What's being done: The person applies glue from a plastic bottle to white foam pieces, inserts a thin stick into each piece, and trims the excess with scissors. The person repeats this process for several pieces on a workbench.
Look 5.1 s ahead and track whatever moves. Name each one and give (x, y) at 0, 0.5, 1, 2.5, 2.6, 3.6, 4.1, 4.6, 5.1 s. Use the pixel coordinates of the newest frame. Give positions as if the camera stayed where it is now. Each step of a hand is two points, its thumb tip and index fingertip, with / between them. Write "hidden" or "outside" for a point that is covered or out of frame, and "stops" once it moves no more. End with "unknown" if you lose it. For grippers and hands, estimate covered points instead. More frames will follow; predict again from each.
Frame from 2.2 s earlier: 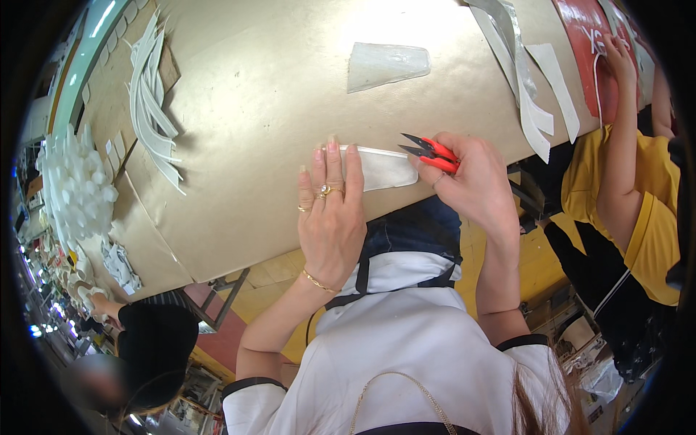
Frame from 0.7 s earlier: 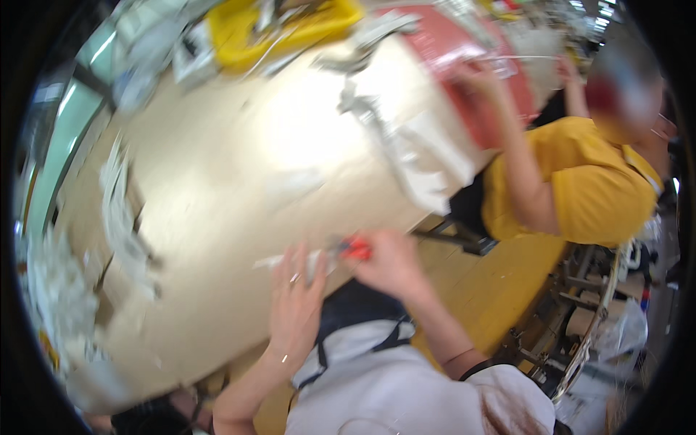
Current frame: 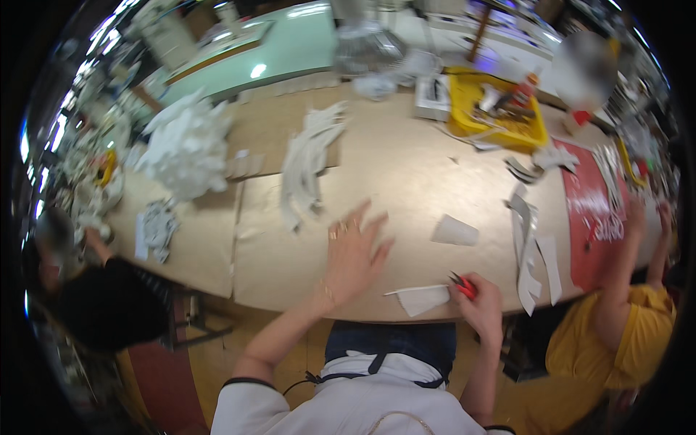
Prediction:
bundle of curved white strips: (308, 158) (313, 154) (312, 146) (630, 170) (630, 170) (637, 227) (636, 196) (619, 171) (616, 168)
left hand: (388, 245)/(382, 217) (323, 160)/(290, 155) (322, 157)/(296, 141) (637, 162)/(633, 167) (639, 165)/(634, 169) (649, 213)/(646, 216) (646, 183)/(644, 191) (626, 151)/(623, 161) (621, 144)/(617, 151)
right hand: (453, 287)/(460, 284) (454, 282)/(461, 280) (452, 282)/(458, 280) (414, 302)/(419, 299) (415, 302)/(419, 299) (422, 291)/(428, 292) (423, 294)/(426, 293) (424, 293)/(425, 291) (423, 295)/(421, 290)

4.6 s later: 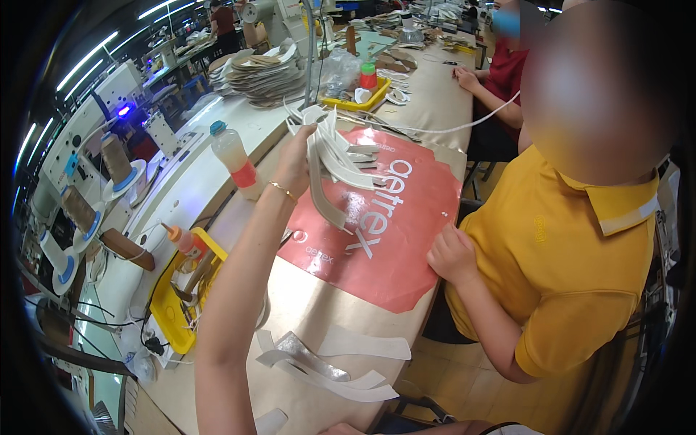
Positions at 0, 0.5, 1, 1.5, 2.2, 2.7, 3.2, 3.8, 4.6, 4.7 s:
red-handled thread snips: hidden hidden hidden hidden outside (325, 432) (329, 429) (338, 430) outside outside
bundle of curved white strips: (328, 152) (325, 152) (320, 149) (314, 150) (280, 322) outside outside stops
left hand: (311, 127)/(324, 134) (302, 128)/(310, 136) (296, 130)/(305, 136) (285, 132)/(296, 141) (250, 293)/(270, 288) outside (181, 427)/(167, 420) outside outside outside
right hand: outside outside outside outside outside outside/(323, 429) outside/(328, 427) outside/(346, 430) outside outside

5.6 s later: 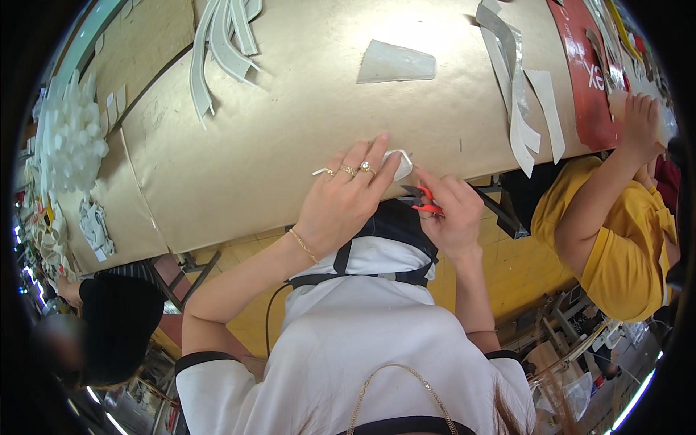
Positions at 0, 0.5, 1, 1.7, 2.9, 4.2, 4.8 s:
red-handled thread snips: (424, 200) (411, 202) (403, 201) (397, 202) (449, 184) (370, 151) (369, 158)
white tapered piece with piped edges: (391, 166) (392, 165) (388, 166) (379, 169) (377, 189) (357, 187) (357, 187)
crumpled grey cloth: (96, 227) (96, 227) (96, 227) (96, 227) (96, 227) hidden outside
left hand: (371, 183)/(393, 153) (373, 182)/(390, 152) (370, 181)/(397, 154) (360, 174)/(399, 147) (396, 169)/(387, 150) unknown
right hand: (423, 198)/(416, 166) (417, 200)/(411, 168) (411, 205)/(406, 169) (403, 205)/(402, 165) (429, 175)/(435, 162) (371, 162)/(376, 146) (372, 170)/(376, 151)

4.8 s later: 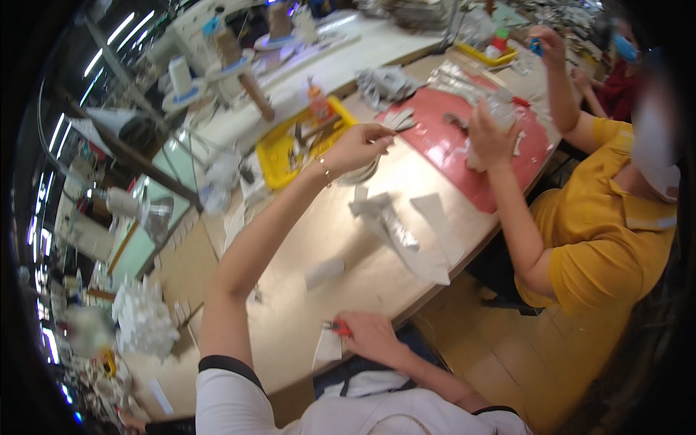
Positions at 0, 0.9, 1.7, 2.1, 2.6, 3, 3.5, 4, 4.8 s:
red-handled thread snips: (338, 327) (388, 319) (345, 284) (347, 292) (358, 326) (358, 332) (356, 334) (362, 336) (352, 324)
white tapered piece with piped edges: (328, 346) (348, 350) (329, 324) (329, 326) (329, 327) (331, 327) (331, 326) (331, 328) (345, 339)
left hand: (389, 143)/(388, 138) (354, 335)/(347, 332) (323, 324)/(317, 310) (316, 324)/(322, 305) (317, 326)/(321, 308) (317, 325)/(320, 308) (316, 325)/(320, 307) (322, 318)/(320, 302) (358, 357)/(340, 332)
right hand: (343, 334)/(341, 322) (371, 324)/(383, 320) (331, 293)/(351, 292) (339, 299)/(349, 297) (356, 324)/(339, 312) (360, 328)/(340, 314) (359, 327)/(340, 315) (361, 335)/(349, 320) (348, 328)/(357, 328)

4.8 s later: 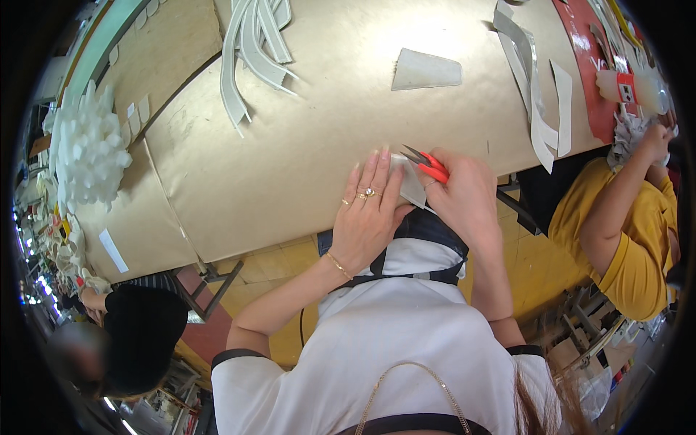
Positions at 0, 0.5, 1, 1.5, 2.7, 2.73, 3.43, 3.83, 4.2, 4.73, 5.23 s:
red-handled thread snips: (427, 164) (422, 149) (425, 161) (464, 176) (521, 202) (528, 204) (513, 88) (453, 148) (443, 141) (477, 132) (464, 129)
white tapered piece with piped edges: (408, 183) (402, 178) (403, 179) (409, 181) (412, 184) (411, 184) (420, 173) (418, 170) (418, 171) (381, 185) (337, 30)
thin white cord: hidden hidden hidden hidden (466, 184) (471, 185) (475, 88) (484, 103) (475, 117) (452, 97) (443, 96)
left hand: (405, 208)/(398, 168) (407, 203)/(411, 173) (409, 204)/(410, 173) (422, 215)/(395, 160) (415, 187)/(419, 166) (413, 184)/(417, 165) (417, 201)/(410, 159) (406, 205)/(406, 162) (407, 205)/(406, 162) (368, 191)/(368, 179) (328, 61)/(322, 39)
right hand: (423, 169)/(430, 172) (415, 153)/(430, 157) (414, 168)/(428, 173) (456, 181)/(464, 182) (502, 192)/(522, 214) (512, 194)/(531, 217) (493, 94)/(518, 68) (451, 161)/(456, 133) (443, 151)/(446, 133) (466, 129)/(479, 114) (466, 136)/(471, 123)

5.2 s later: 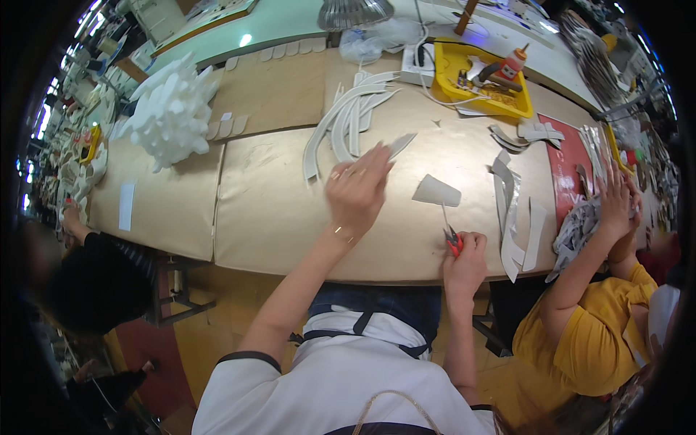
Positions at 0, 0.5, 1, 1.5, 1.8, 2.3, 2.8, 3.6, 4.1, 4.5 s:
red-handled thread snips: (454, 241) (447, 241) (482, 250) (473, 274) (470, 273) (481, 273) (478, 301) (457, 283) (412, 285) (457, 287)
white tapered piece with piped edges: (396, 148) (424, 142) stops
plain white tapered piece: (437, 192) (437, 192) (437, 192) (437, 192) (437, 192) (437, 192) (397, 253) (399, 242) stops
bundle of curved white strips: (343, 117) (343, 117) (343, 117) (359, 116) (358, 122) (295, 121) stops
thin white cord: (445, 215) (438, 214) (470, 230) (467, 256) (465, 256) (457, 245) (456, 277) (432, 258) (393, 264) (439, 263)
left hand: (384, 164)/(386, 150) (427, 193)/(417, 176) (426, 195)/(420, 171) (375, 113)/(340, 92) (372, 121)/(347, 100) (396, 169)/(391, 129) (392, 298)/(409, 255) (355, 220)/(365, 197) (364, 251)/(370, 241) (376, 261)/(386, 238)
right hand: (453, 247)/(459, 238) (449, 248)/(456, 237) (478, 249)/(484, 242) (458, 267)/(461, 271) (457, 268)/(461, 272) (465, 272)/(466, 256) (455, 293)/(451, 286) (446, 276)/(443, 276) (420, 291)/(419, 253) (449, 288)/(451, 277)

